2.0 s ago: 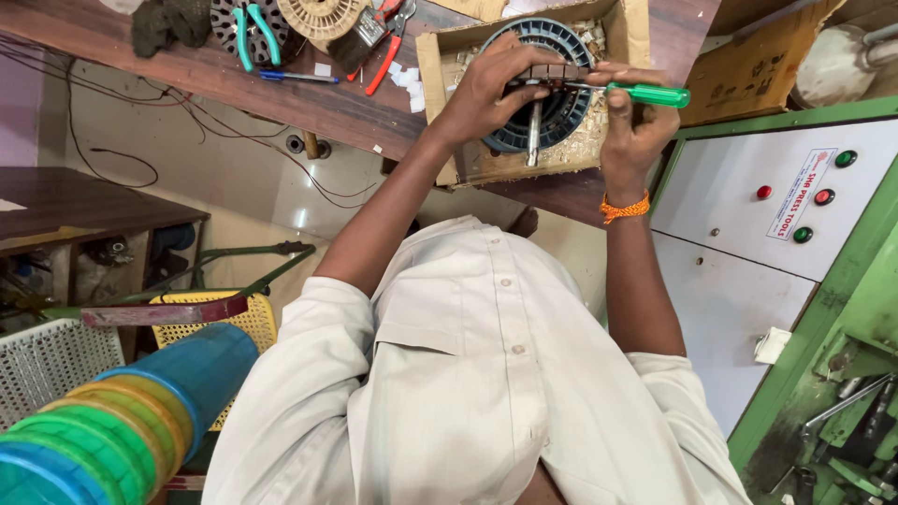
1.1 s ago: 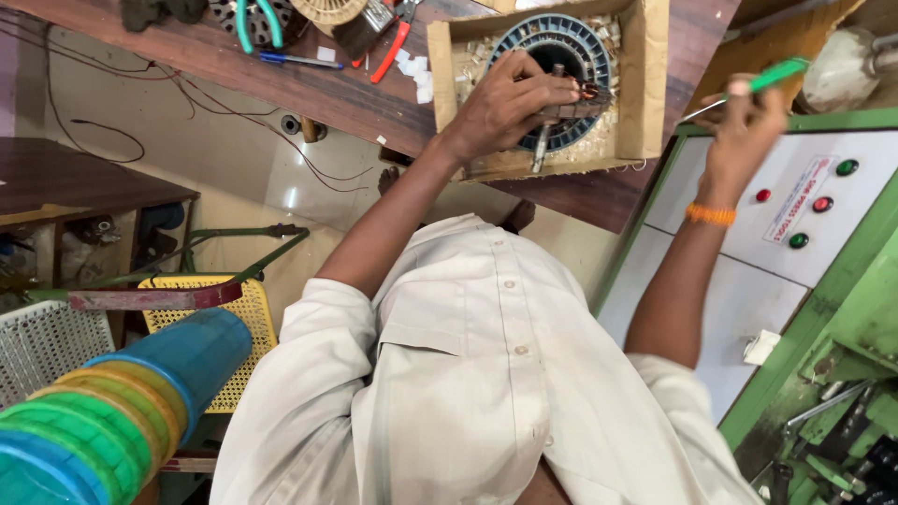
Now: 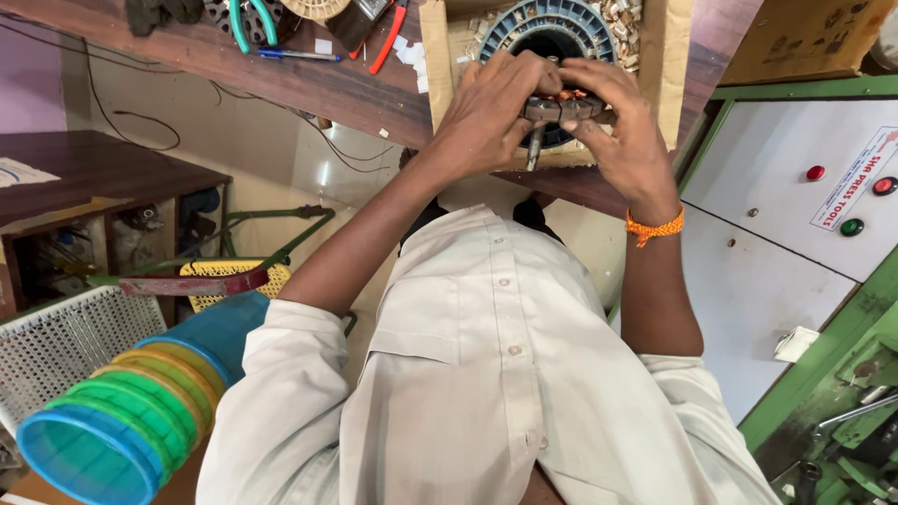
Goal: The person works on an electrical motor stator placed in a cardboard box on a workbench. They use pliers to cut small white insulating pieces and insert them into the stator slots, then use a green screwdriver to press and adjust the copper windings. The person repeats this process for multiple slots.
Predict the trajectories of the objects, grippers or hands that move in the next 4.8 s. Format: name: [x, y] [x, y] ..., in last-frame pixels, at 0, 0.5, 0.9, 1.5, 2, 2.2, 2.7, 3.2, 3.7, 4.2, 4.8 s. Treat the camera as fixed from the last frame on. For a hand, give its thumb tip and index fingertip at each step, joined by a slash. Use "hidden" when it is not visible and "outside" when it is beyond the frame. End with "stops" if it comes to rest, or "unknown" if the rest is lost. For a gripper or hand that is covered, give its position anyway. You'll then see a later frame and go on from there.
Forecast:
steel scissors: hidden hidden hidden hidden [638, 184] [636, 192] [734, 205] [549, 170] [544, 150] [572, 152] [553, 149]
small white insulating piece: hidden hidden hidden [403, 130] [371, 96] [380, 75] [448, 67] [545, 107] [539, 97] [535, 68] [543, 83]
left hand: [525, 124]/[548, 88] [520, 109]/[515, 67] [421, 69]/[405, 29] [397, 143]/[404, 117] [377, 95]/[376, 82] [382, 75]/[381, 63] [435, 62]/[440, 51] [539, 98]/[546, 96] [534, 89]/[540, 88] [523, 68]/[527, 59] [531, 82]/[543, 71]
right hand: [565, 128]/[566, 75] [606, 131]/[632, 80] [728, 187]/[714, 182] [668, 144]/[686, 129] [636, 203]/[660, 188] [623, 225]/[657, 198] [653, 230]/[662, 217] [520, 248]/[514, 199] [522, 239]/[513, 192] [532, 230]/[531, 192] [525, 239]/[520, 183]

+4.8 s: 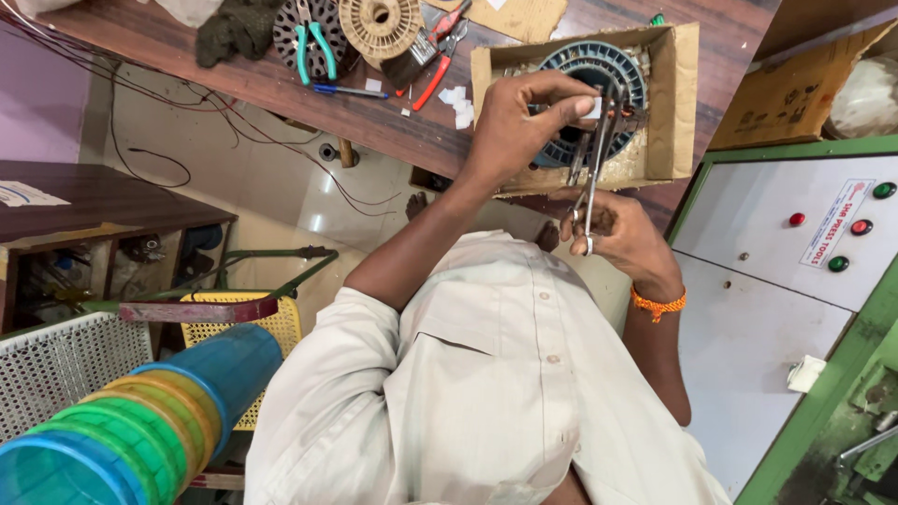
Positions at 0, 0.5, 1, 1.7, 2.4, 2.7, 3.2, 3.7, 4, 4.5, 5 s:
steel scissors: [596, 166] [594, 161] [595, 167] [768, 131] [703, 93] stops
small white insulating piece: [592, 107] [593, 115] [597, 118] [570, 89] [563, 188] [562, 181] [575, 178] [578, 166] [594, 161] [608, 158] [601, 174]
left hand: [583, 105]/[591, 98] [591, 107]/[590, 109] [596, 109]/[593, 114] [561, 96]/[561, 92] [553, 187]/[550, 184] [555, 182]/[553, 180] [565, 180]/[569, 176] [572, 173]/[568, 162] [580, 165]/[582, 156] [595, 166]/[600, 152] [590, 175]/[591, 171]
right hand: [565, 251]/[556, 203] [562, 248]/[555, 206] [565, 251]/[555, 206] [699, 171]/[697, 156] [638, 181]/[636, 166] [566, 185]/[571, 175] [580, 180]/[586, 179] [582, 164]/[586, 161] [596, 166]/[600, 161] [612, 161]/[619, 152] [603, 182]/[612, 180]

